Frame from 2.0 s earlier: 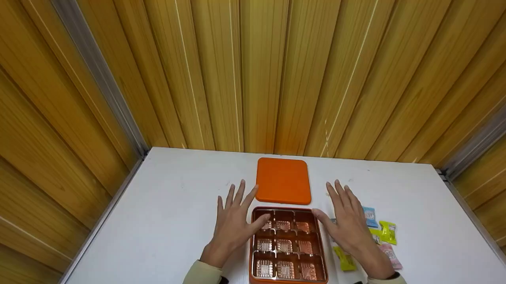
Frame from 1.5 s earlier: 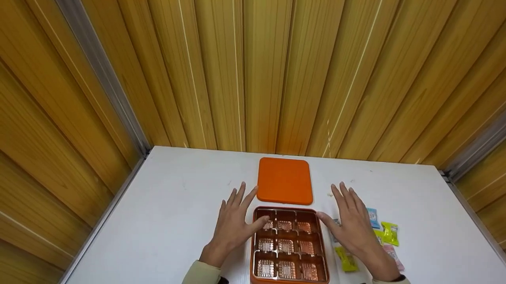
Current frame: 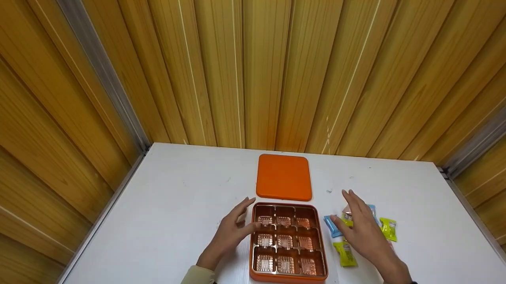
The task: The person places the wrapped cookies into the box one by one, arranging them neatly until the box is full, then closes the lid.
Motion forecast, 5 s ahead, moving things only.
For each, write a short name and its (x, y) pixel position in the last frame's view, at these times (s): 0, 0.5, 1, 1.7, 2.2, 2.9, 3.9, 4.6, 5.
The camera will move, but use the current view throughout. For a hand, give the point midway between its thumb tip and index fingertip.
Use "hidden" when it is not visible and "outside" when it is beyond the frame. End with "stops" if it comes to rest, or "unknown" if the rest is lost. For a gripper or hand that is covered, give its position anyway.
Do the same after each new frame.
left hand: (262, 212) (261, 216) stops
right hand: (341, 206) (342, 208) (345, 211) (345, 216) (345, 223) (344, 239) (342, 255) (345, 257) (348, 256)

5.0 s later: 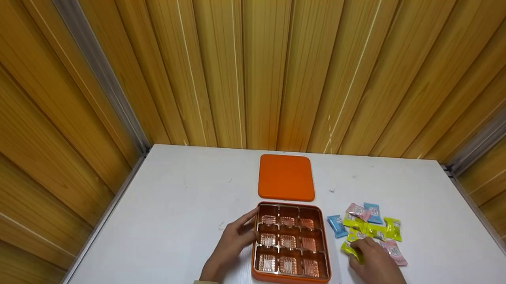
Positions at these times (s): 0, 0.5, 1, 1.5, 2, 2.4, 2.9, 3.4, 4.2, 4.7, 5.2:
yellow-green wrapped cookie: (352, 250) (354, 247) (354, 246) (349, 238) (350, 235) (347, 233) (342, 231) (332, 228) (310, 228) (300, 230) (291, 233)
right hand: (352, 256) (354, 253) (354, 250) (350, 243) (352, 240) (350, 238) (345, 235) (334, 232) (311, 232) (300, 235) (291, 237)

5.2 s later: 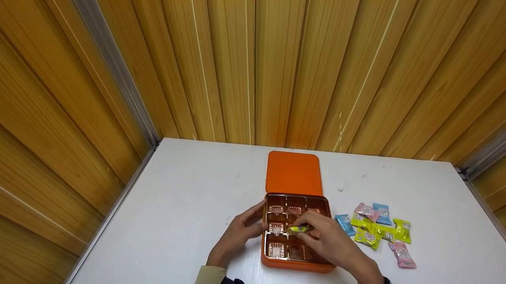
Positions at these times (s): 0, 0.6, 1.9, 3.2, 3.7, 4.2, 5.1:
yellow-green wrapped cookie: (298, 230) (290, 234) (276, 241) (273, 245) (273, 248) stops
right hand: (298, 234) (291, 239) (277, 247) (276, 249) (276, 249) (279, 240) (295, 231)

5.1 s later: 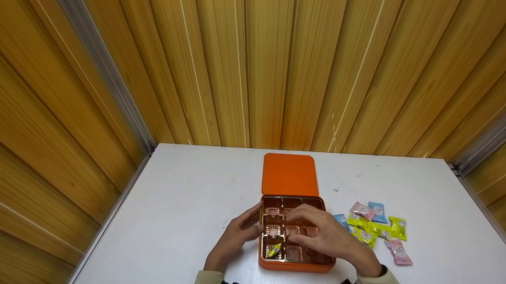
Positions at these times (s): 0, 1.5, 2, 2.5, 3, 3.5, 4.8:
right hand: (291, 232) (329, 219) (346, 215) (345, 219) (341, 222) (340, 225) (344, 224)

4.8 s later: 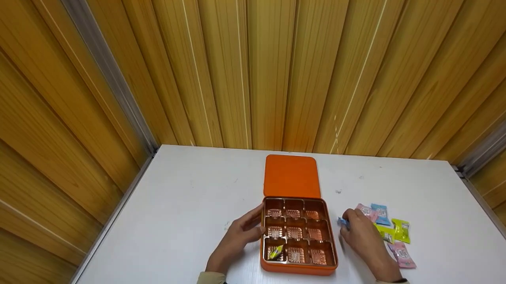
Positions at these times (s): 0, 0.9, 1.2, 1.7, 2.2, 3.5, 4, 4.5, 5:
blue wrapped cookie: (344, 223) (349, 218) (350, 216) (346, 215) (339, 216) (313, 233) (306, 241) (302, 247) (300, 248)
right hand: (346, 226) (351, 220) (351, 219) (347, 217) (339, 219) (313, 239) (307, 250) (303, 255) (301, 256)

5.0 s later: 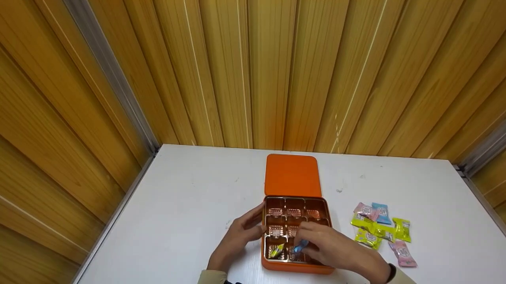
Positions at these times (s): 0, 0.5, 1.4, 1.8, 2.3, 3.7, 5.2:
right hand: (302, 254) (302, 256) (302, 258) (302, 258) (303, 250) (343, 230) (366, 230)

